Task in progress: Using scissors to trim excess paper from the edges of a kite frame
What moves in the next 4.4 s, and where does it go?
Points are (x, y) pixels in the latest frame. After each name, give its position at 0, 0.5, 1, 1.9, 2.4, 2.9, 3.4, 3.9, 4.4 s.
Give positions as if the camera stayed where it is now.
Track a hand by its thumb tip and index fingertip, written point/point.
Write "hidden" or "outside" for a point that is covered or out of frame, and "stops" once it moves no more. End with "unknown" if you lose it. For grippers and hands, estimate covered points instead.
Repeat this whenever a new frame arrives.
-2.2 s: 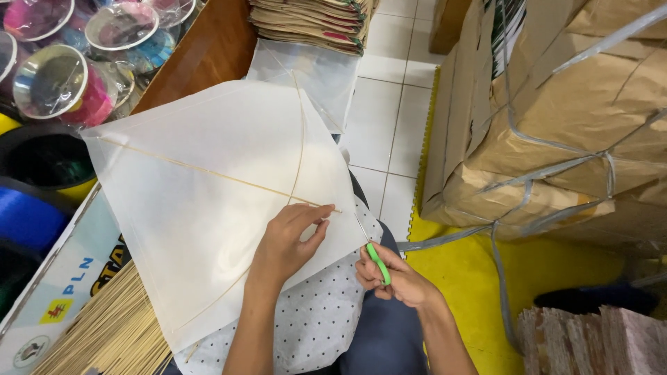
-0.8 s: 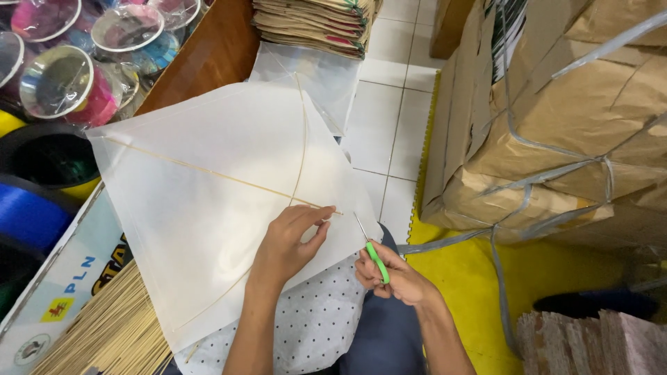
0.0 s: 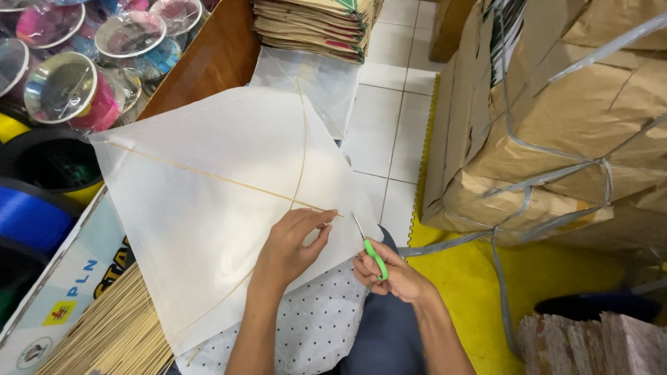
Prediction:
green-handled scissors: (370, 248) (371, 248) (370, 245) (366, 242) (366, 240) (364, 239) (363, 234) stops
right hand: (362, 256)/(351, 248) (363, 256)/(353, 243) (362, 254)/(355, 238) (362, 253)/(353, 237) (362, 249)/(352, 235) (359, 249)/(350, 232) (355, 242)/(347, 225) (357, 245)/(345, 232) (360, 241)/(352, 227)

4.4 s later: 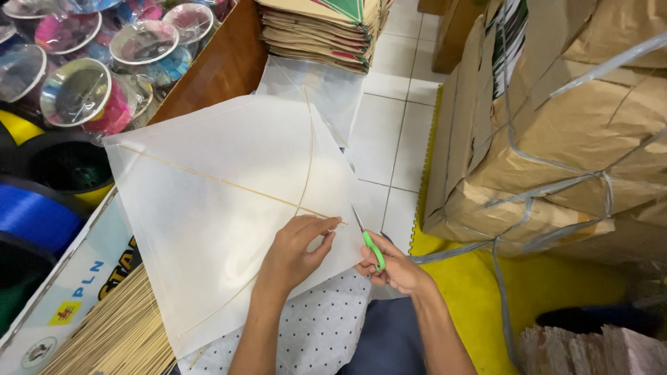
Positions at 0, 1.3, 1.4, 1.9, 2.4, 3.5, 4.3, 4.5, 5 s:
green-handled scissors: (368, 239) (364, 233) (364, 233) (363, 230) (361, 228) (360, 221) (358, 219) stops
right hand: (362, 247)/(355, 233) (358, 243)/(355, 228) (356, 244)/(351, 227) (354, 239)/(351, 222) (350, 239)/(345, 221) (352, 230)/(349, 216) (348, 226)/(342, 225) (350, 224)/(345, 216) (350, 223)/(344, 215)

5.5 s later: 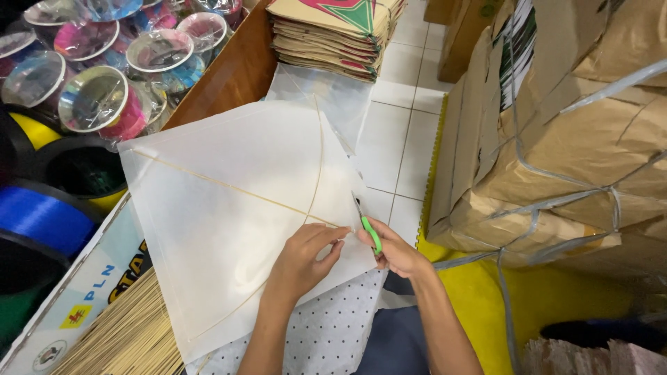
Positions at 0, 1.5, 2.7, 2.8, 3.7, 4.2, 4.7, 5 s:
green-handled scissors: (366, 224) (368, 224) (362, 214) (361, 213) (360, 213) (361, 211) stops
right hand: (359, 232)/(359, 222) (365, 232)/(364, 217) (354, 218)/(346, 207) (357, 220)/(351, 207) (350, 221)/(340, 207) (351, 216)/(347, 201) (354, 215)/(349, 203) (355, 210)/(354, 200)

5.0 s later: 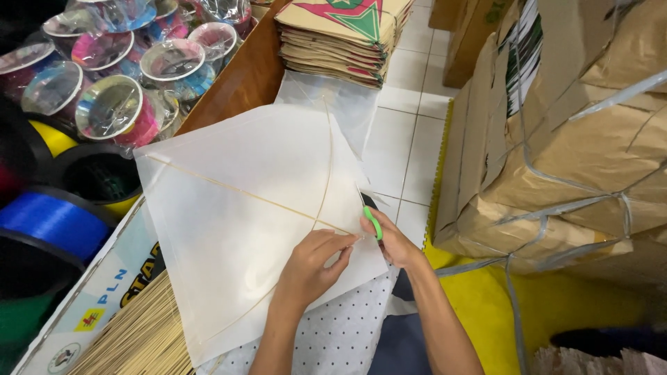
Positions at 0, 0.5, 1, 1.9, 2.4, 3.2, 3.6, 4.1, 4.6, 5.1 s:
green-handled scissors: (368, 213) (368, 211) (363, 205) (363, 208) (363, 207) (374, 221) (369, 208) (363, 195) stops
right hand: (362, 216)/(360, 206) (361, 216)/(360, 206) (359, 207)/(348, 200) (357, 213)/(348, 201) (356, 214)/(344, 205) (373, 227)/(371, 219) (366, 211)/(365, 204) (358, 197)/(355, 190) (356, 198)/(341, 194) (355, 200)/(343, 193)

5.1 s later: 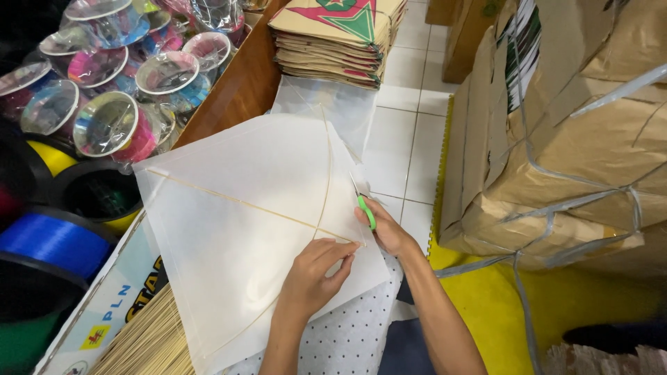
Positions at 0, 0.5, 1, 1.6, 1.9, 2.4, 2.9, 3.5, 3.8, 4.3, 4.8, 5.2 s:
green-handled scissors: (362, 201) (361, 201) (362, 203) (374, 217) (367, 206) (360, 192) (360, 191) (359, 192) (359, 192) (359, 192) (370, 202) (363, 189)
right hand: (355, 206)/(343, 198) (355, 208)/(342, 203) (353, 210)/(340, 203) (370, 223)/(352, 221) (365, 209)/(356, 200) (352, 194)/(335, 196) (355, 196)/(340, 192) (352, 197)/(338, 192) (352, 198)/(338, 193) (350, 200)/(339, 195) (366, 205)/(356, 211) (357, 192)/(342, 197)

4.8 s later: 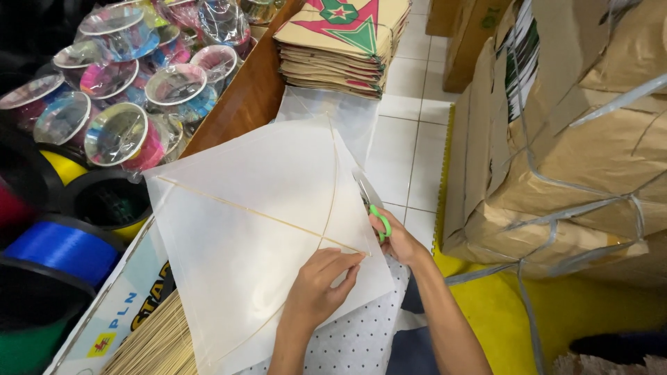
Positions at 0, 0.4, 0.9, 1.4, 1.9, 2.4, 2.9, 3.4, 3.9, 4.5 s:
green-handled scissors: (373, 209) (366, 197) (362, 190) (360, 189) (359, 190) (363, 191) (367, 193) (357, 185) (355, 180) (354, 180)
right hand: (368, 212)/(359, 218) (360, 200)/(345, 205) (355, 192)/(343, 199) (353, 193)/(341, 200) (351, 197)/(340, 198) (357, 195)/(350, 191) (360, 195)/(358, 203) (351, 186)/(339, 186) (347, 184)/(334, 186) (343, 186)/(336, 188)

